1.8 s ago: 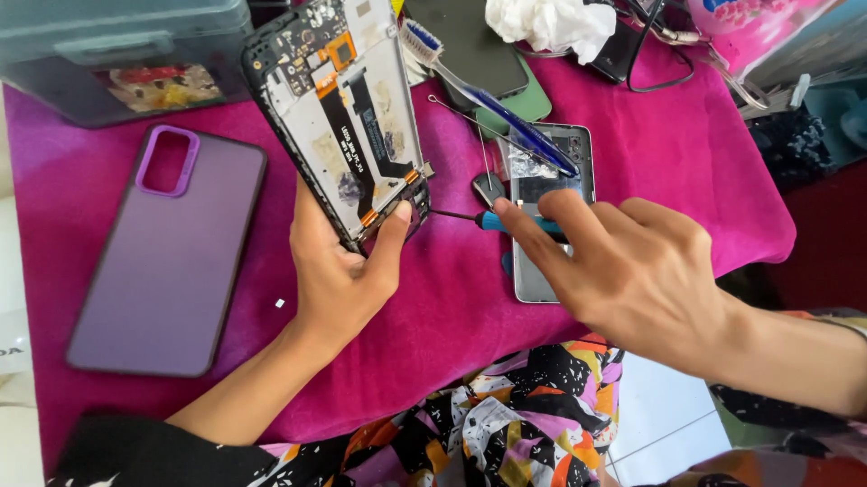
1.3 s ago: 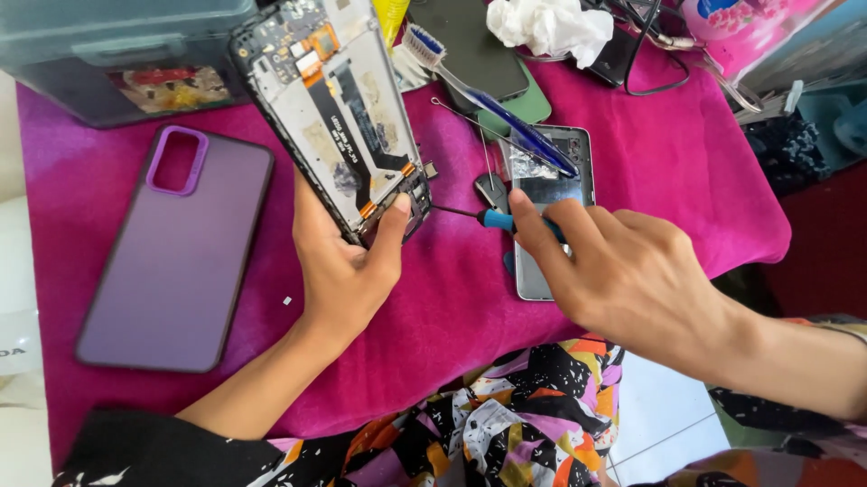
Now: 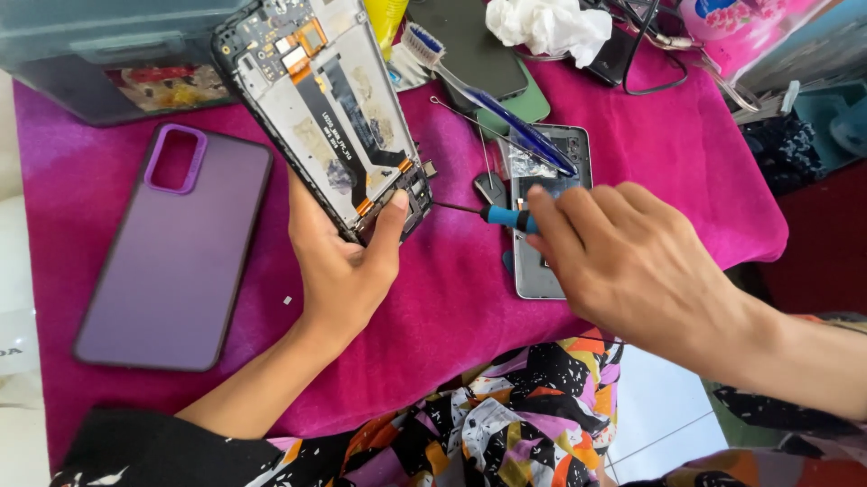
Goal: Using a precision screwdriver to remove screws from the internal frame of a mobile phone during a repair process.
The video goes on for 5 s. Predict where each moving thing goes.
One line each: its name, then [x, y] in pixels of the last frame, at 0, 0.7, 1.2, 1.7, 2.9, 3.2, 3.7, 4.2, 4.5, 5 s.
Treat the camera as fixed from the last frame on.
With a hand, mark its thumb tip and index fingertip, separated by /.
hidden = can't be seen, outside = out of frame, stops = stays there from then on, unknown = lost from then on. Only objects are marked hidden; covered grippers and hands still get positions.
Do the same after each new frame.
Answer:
right hand: [529, 234]/[538, 195] [515, 246]/[526, 197] [515, 246]/[534, 185] [540, 222]/[538, 179] [532, 221]/[543, 197] stops

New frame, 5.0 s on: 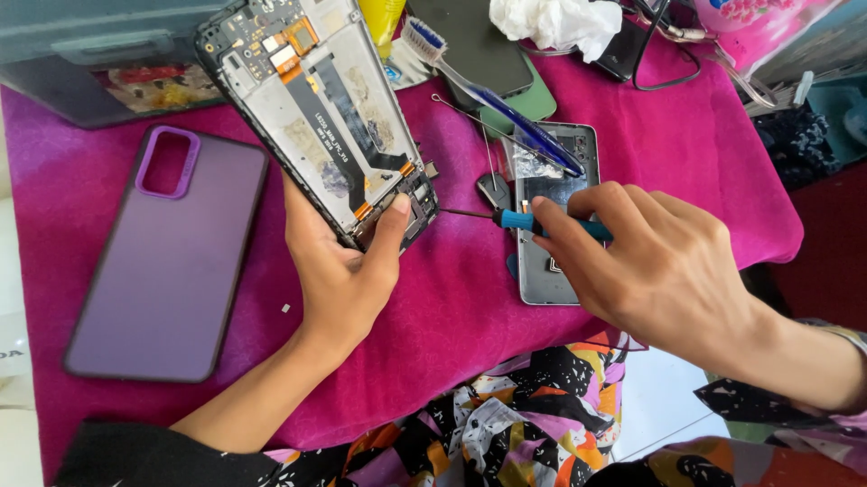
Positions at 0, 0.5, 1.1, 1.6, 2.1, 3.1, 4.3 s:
blue precision screwdriver: [559, 226] [560, 224] [560, 231] [556, 230] [555, 233] [547, 255] [555, 238]
right hand: [535, 231]/[546, 211] [531, 232]/[549, 207] [538, 238]/[553, 215] [533, 239]/[548, 213] [538, 237]/[546, 216] [538, 254]/[533, 209] [507, 270]/[534, 204]

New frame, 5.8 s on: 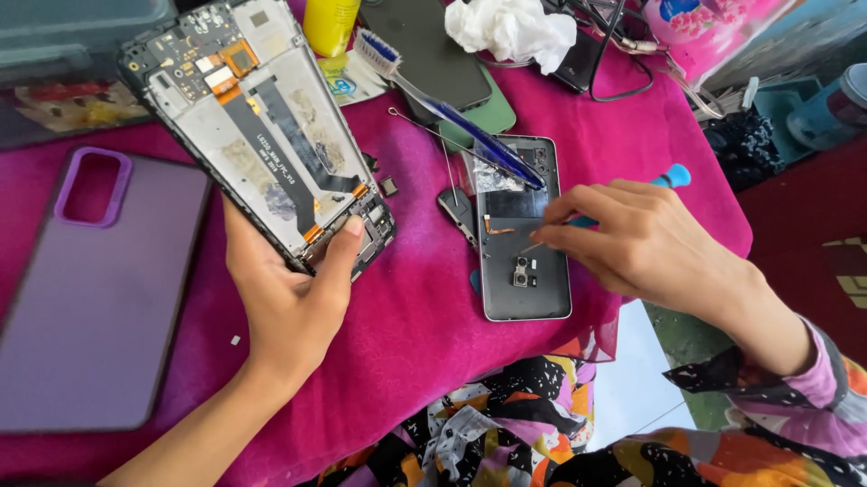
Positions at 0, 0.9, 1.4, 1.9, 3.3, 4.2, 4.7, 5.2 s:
opened phone frame with exposed circuitry: [260, 138] [263, 139] [305, 144] [325, 156] [366, 177] [303, 150] [250, 142] [255, 145]
blue precision screwdriver: [604, 212] [621, 210] [676, 317] hidden hidden [468, 176] [491, 171] [493, 202]
left hand: [353, 219]/[270, 151] [351, 219]/[276, 151] [371, 226]/[309, 161] [345, 199]/[298, 119] [407, 260]/[373, 160] [397, 233]/[382, 196] [351, 190]/[335, 172] [351, 197]/[334, 167]
right hand: [562, 232]/[546, 231] [502, 265]/[506, 254] [574, 346]/[556, 305] [667, 326]/[658, 347] [505, 486]/[485, 436] [424, 210]/[424, 174] [479, 191]/[481, 99] [519, 214]/[515, 190]

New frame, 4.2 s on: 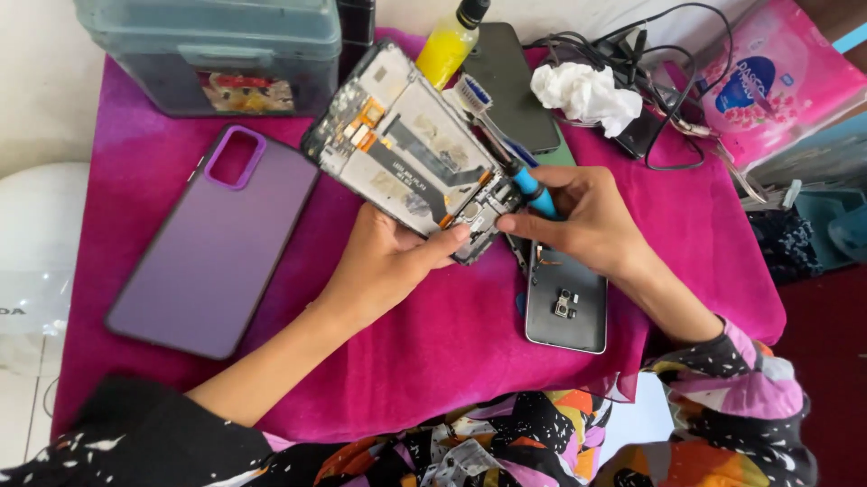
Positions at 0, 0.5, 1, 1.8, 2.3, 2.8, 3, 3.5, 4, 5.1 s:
opened phone frame with exposed circuitry: [410, 152] [373, 137] stops
blue precision screwdriver: [539, 200] [561, 199] [574, 216] [559, 240] [555, 251] [538, 265] [537, 270] [538, 263] [543, 250] [547, 246]
left hand: [477, 232]/[467, 201] [444, 191]/[429, 175] [439, 198]/[427, 172] [451, 187]/[424, 175] [451, 188]/[424, 173] [441, 200]/[420, 184] [439, 199]/[434, 191] [437, 196]/[428, 179] [437, 197]/[429, 183] [439, 197]/[426, 175]
right hand: [494, 223]/[501, 193] [547, 215]/[566, 138] [597, 227]/[595, 209] [542, 248]/[547, 229] [536, 265]/[542, 243] [520, 278]/[511, 261] [525, 284]/[513, 276] [520, 285]/[498, 229] [538, 280]/[527, 254] [538, 287]/[535, 233]

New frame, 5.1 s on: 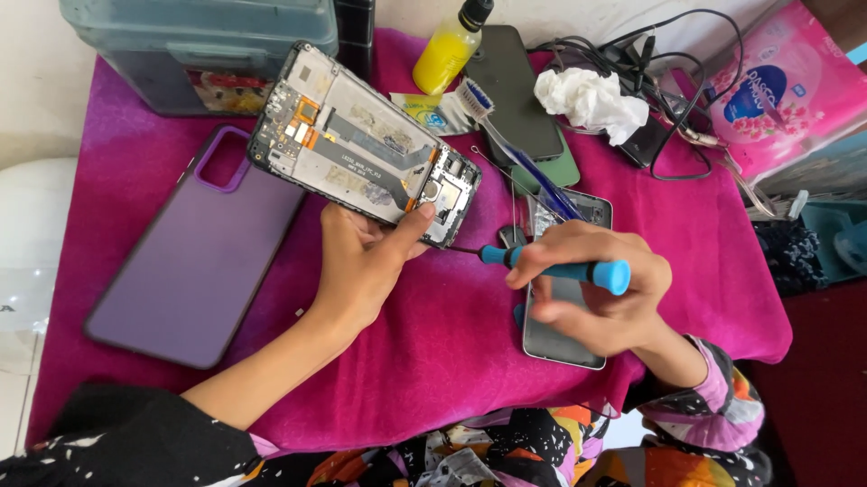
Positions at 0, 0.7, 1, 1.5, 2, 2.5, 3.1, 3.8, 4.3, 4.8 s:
blue precision screwdriver: [545, 264] [544, 270] [547, 254] [547, 249] [549, 249] [550, 246] [548, 243] [641, 190] [649, 241] [639, 239]
left hand: [435, 208]/[423, 184] [434, 208]/[422, 184] [432, 208]/[421, 184] [433, 204]/[418, 179] [433, 206]/[419, 180] [432, 205]/[420, 177] [430, 207]/[417, 178] [430, 200]/[406, 181] stops
right hand: [535, 306]/[533, 250] [531, 295]/[538, 254] [548, 280]/[555, 231] [544, 299]/[544, 231] [530, 277]/[540, 225] [525, 270]/[589, 221] [523, 258]/[524, 221] [564, 247]/[613, 186] [570, 278]/[632, 228] [550, 292]/[625, 221]

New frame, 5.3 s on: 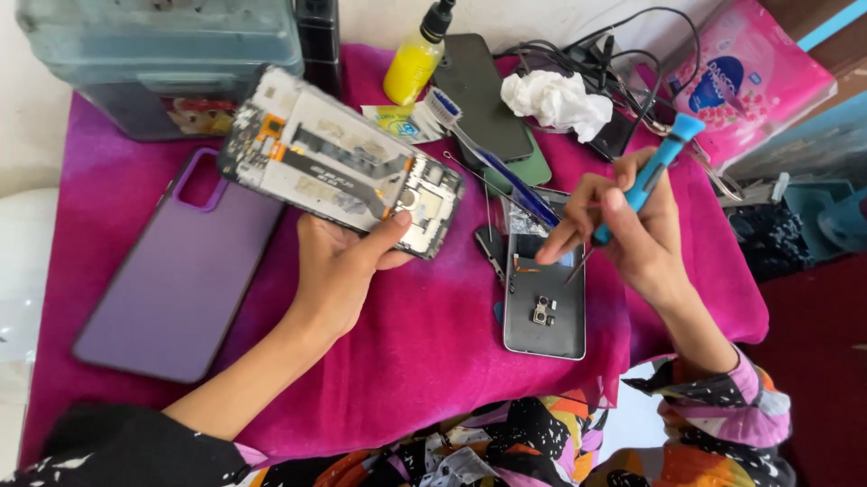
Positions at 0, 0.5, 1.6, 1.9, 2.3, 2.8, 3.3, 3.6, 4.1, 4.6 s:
opened phone frame with exposed circuitry: [339, 162] [401, 189] [427, 204] [431, 203] [424, 200] [420, 193] stops
blue precision screwdriver: [634, 198] [511, 226] [502, 242] [552, 236] [595, 228] [569, 272] [561, 272] [560, 272] [559, 277] [551, 296]
left hand: [416, 202]/[400, 191] [443, 255]/[439, 199] [446, 242]/[461, 219] [452, 247]/[466, 233] [466, 293]/[463, 224] [463, 283]/[465, 226] [464, 279]/[467, 236] [462, 279]/[465, 237] [461, 279]/[466, 235] [460, 267]/[449, 250]
right hand: [615, 196]/[618, 183] [480, 274]/[451, 209] [483, 291]/[479, 237] [539, 234]/[536, 224] [591, 247]/[565, 228] [517, 285]/[546, 268] [502, 283]/[529, 268] [502, 282]/[532, 267] [498, 285]/[528, 271] [508, 306]/[498, 276]

